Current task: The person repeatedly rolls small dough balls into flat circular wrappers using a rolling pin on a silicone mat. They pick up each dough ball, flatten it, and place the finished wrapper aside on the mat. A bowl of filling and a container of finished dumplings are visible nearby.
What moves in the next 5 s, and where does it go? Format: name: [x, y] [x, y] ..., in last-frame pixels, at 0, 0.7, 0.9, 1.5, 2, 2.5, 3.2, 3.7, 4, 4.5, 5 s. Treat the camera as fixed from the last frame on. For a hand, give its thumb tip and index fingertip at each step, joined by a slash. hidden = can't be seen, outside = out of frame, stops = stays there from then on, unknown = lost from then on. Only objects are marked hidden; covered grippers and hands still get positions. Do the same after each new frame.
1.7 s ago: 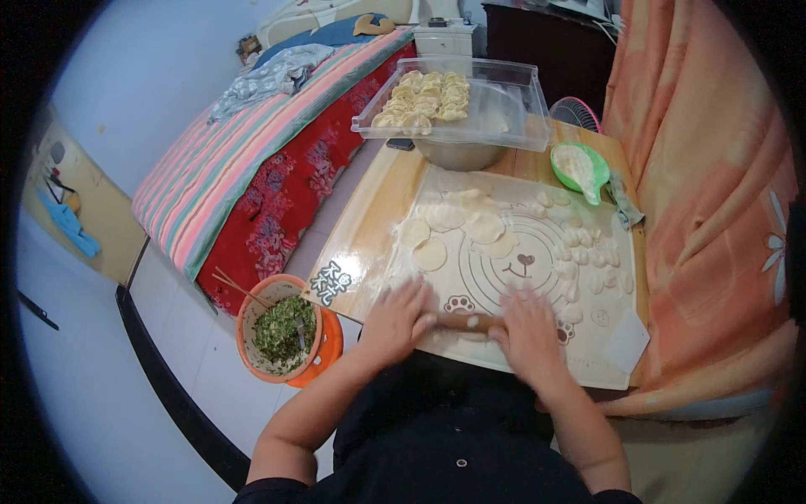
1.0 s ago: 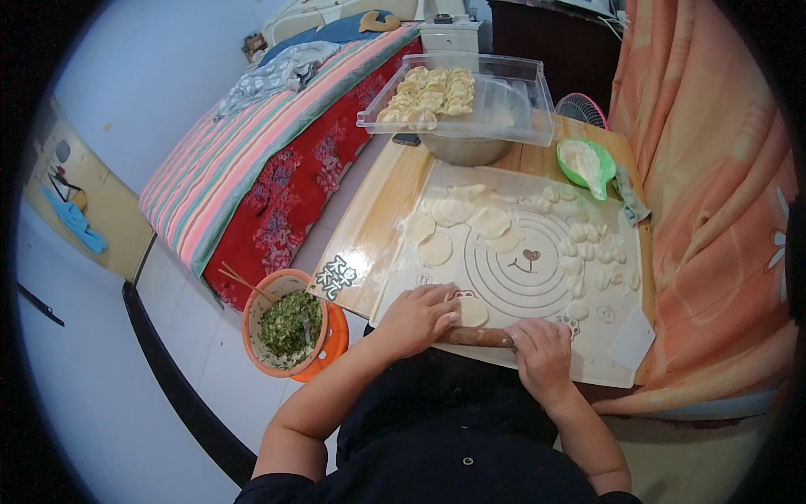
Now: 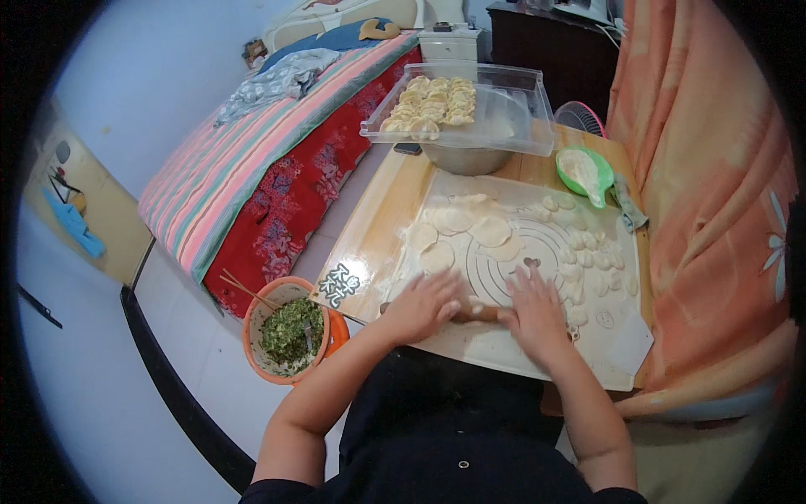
wooden rolling pin: [466, 312] [483, 293] [483, 276] [489, 273] [511, 272] [529, 267] [519, 281] [482, 310] [475, 308] [474, 334] [497, 359]
piece of dumpling dough: [463, 310] [461, 306] [461, 306] [461, 306] [461, 306] [461, 306] [460, 300] [477, 321] [484, 323] [484, 316] [480, 316]
left hand: [457, 305]/[463, 276] [430, 271]/[411, 232] [495, 315]/[486, 277] [503, 280]/[507, 288] [524, 289]/[522, 289] [470, 263]/[472, 265] [455, 315]/[465, 286] [451, 300]/[452, 268] [449, 307]/[436, 270] [439, 349]/[435, 307] [465, 322]/[480, 298]
right hand: [506, 314]/[512, 280] [516, 347]/[522, 336] [505, 342]/[516, 328] [503, 346]/[524, 326] [514, 341]/[528, 322] [536, 332]/[548, 320] [536, 342]/[547, 329] [517, 336]/[525, 307] [507, 312]/[527, 270] [519, 349]/[522, 318] [560, 362]/[558, 348]

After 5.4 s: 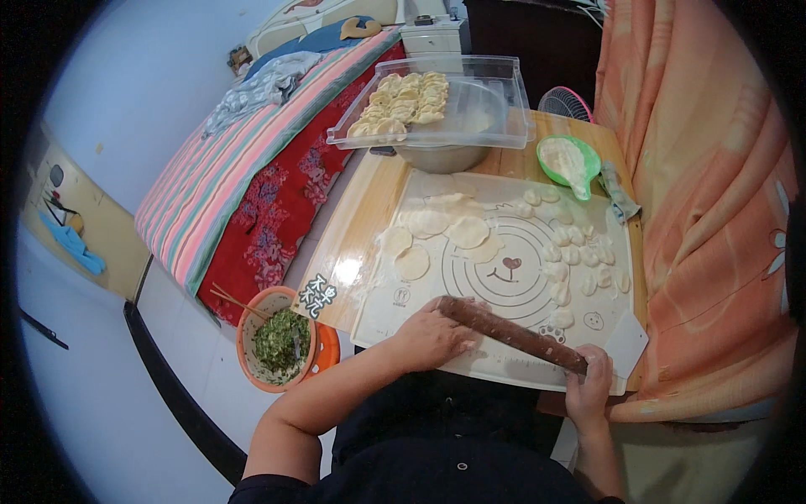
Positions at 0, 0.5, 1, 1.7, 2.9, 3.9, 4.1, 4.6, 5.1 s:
wooden rolling pin: [516, 336] [612, 280] [615, 295] [589, 296] [439, 331] [449, 351] [454, 334] [449, 322] [457, 312]
piece of dumpling dough: [463, 320] [493, 244] [482, 236] stops
piece of dumpling dough: [531, 198] [531, 198] [537, 200] [477, 309] [437, 337] [415, 328] [442, 340] [451, 341] [458, 338]
piece of dumpling dough: [521, 209] [521, 209] [529, 210] [491, 291] stops
piece of dumpling dough: [549, 195] [549, 195] [549, 198] [565, 350] stops
left hand: [468, 348]/[484, 317] [506, 277]/[508, 240] [551, 218]/[549, 195] [486, 337]/[501, 307] [403, 342]/[402, 310] [423, 327]/[437, 307] [429, 327]/[436, 291] [418, 327]/[415, 286] [429, 305]/[427, 268]
right hand: [572, 371]/[580, 352] [599, 354]/[612, 339] [607, 367]/[619, 352] [587, 374]/[599, 357] [482, 338]/[481, 309] [503, 365]/[500, 341] [491, 345]/[501, 310] [471, 346]/[500, 298] [492, 317]/[511, 282]

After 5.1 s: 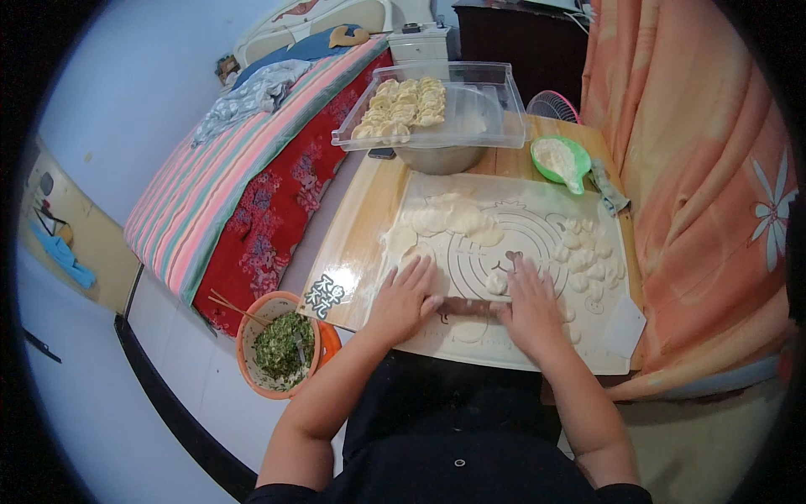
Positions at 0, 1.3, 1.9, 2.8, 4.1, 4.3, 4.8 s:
wooden rolling pin: [463, 306] [487, 282] [511, 276] [443, 307] [452, 350] [453, 354] [442, 300]
piece of dumpling dough: [469, 329] [452, 309] [446, 253] stops
piece of dumpling dough: [495, 282] hidden [452, 326] [451, 320] [460, 303] [474, 324] [457, 314]
left hand: [437, 301]/[432, 265] [448, 356]/[449, 315] [465, 346]/[475, 311] [416, 303]/[397, 272] [463, 312]/[469, 298] [467, 319]/[482, 308] [418, 312]/[407, 277]
right hand: [498, 309]/[514, 274] [533, 320]/[543, 300] [552, 325]/[563, 307] [471, 301]/[488, 262] [496, 361]/[492, 337] [499, 364]/[492, 343] [475, 301]/[476, 265]

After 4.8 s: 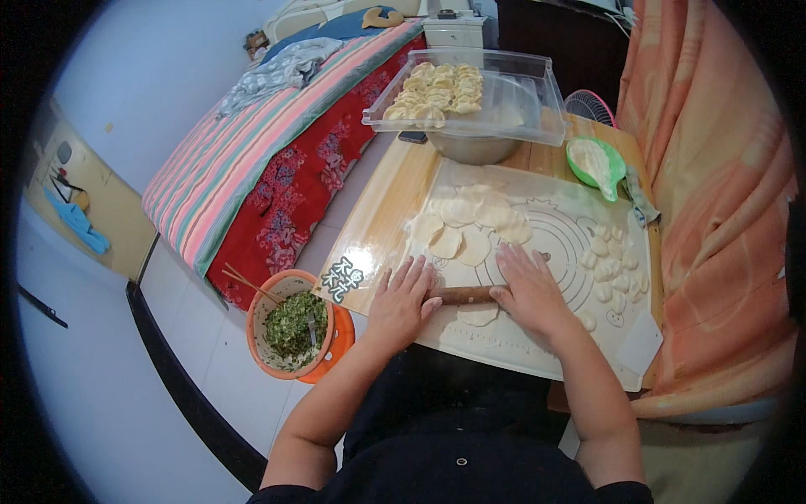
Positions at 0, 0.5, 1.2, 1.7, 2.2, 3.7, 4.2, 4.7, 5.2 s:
wooden rolling pin: [463, 295] [466, 301] [464, 321] [469, 322] [504, 334] [480, 301] [468, 300] [462, 329] [476, 354]
piece of dumpling dough: [477, 311] [481, 318] [487, 315] [492, 321] [513, 308] [481, 311] [479, 306] [486, 304] [504, 315]
left hand: [437, 304]/[430, 268] [440, 316]/[422, 275] [442, 366]/[428, 318] [481, 338]/[501, 306] [518, 297]/[515, 298] [450, 289]/[442, 253] [434, 311]/[422, 270] [484, 310]/[490, 289] [489, 315]/[496, 308]
right hand: [496, 299]/[501, 263] [497, 300]/[508, 256] [513, 352]/[526, 296] [524, 340]/[521, 318] [561, 347]/[558, 329] [515, 309]/[530, 276] [505, 305]/[525, 266] [517, 347]/[509, 326] [529, 368]/[521, 346]

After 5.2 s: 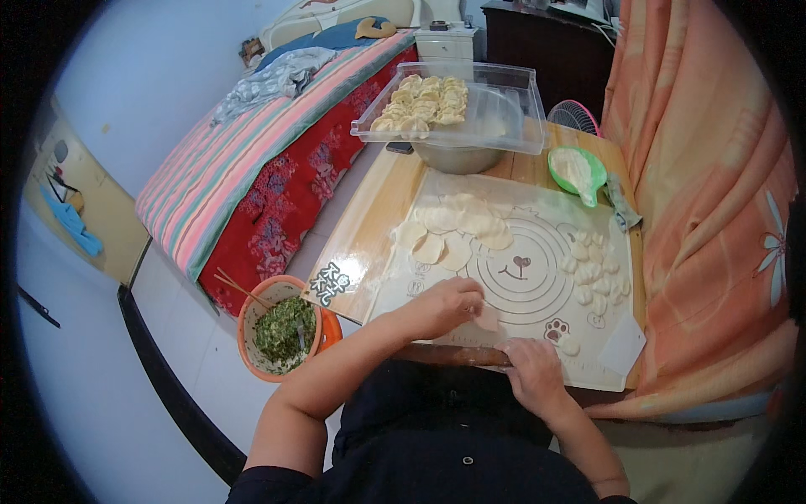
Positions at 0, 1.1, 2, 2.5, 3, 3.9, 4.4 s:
wooden rolling pin: [458, 355] [465, 298] [462, 336] [491, 353] [573, 305] [613, 283] [622, 274]
piece of dumpling dough: [486, 318] [473, 316] [473, 313] [470, 319] [508, 235] [495, 241] [488, 243]
left hand: [472, 318]/[478, 311] [441, 267]/[426, 236] [458, 318]/[469, 310] [471, 303]/[468, 295] [523, 233]/[525, 223] [575, 193]/[573, 191] [473, 332]/[464, 290]
right hand: [511, 369]/[502, 348] [501, 277]/[517, 245] [508, 362]/[506, 336] [545, 380]/[543, 352] [592, 363]/[606, 339] [605, 350]/[623, 334] [614, 337]/[629, 322]

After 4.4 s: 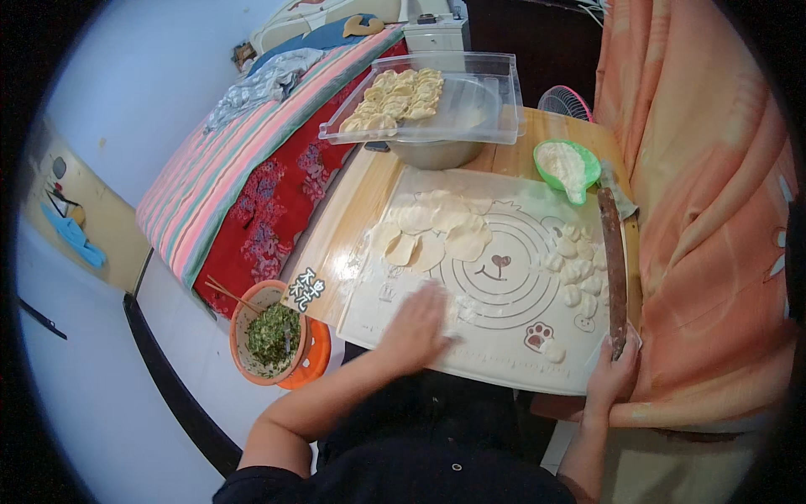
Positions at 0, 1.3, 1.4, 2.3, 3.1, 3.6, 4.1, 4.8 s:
wooden rolling pin: [616, 271] [568, 271] [522, 278] [437, 303] [441, 353] [446, 362] [448, 317] [449, 330]
piece of dumpling dough: [554, 352] [436, 336] [431, 335] [442, 315] [444, 308] [454, 327] [459, 331] [460, 316]
left hand: [453, 335]/[443, 292] [464, 357]/[465, 311] [459, 357]/[462, 311] [417, 291]/[405, 253] [448, 312]/[447, 303] [436, 322]/[447, 305] [423, 292]/[419, 261] [458, 324]/[468, 314]
right hand: [607, 340]/[625, 323] [580, 345]/[594, 324] [555, 347]/[564, 323] [475, 293]/[489, 256] [494, 366]/[487, 343] [502, 374]/[494, 351] [479, 321]/[506, 279] [492, 356]/[501, 328]

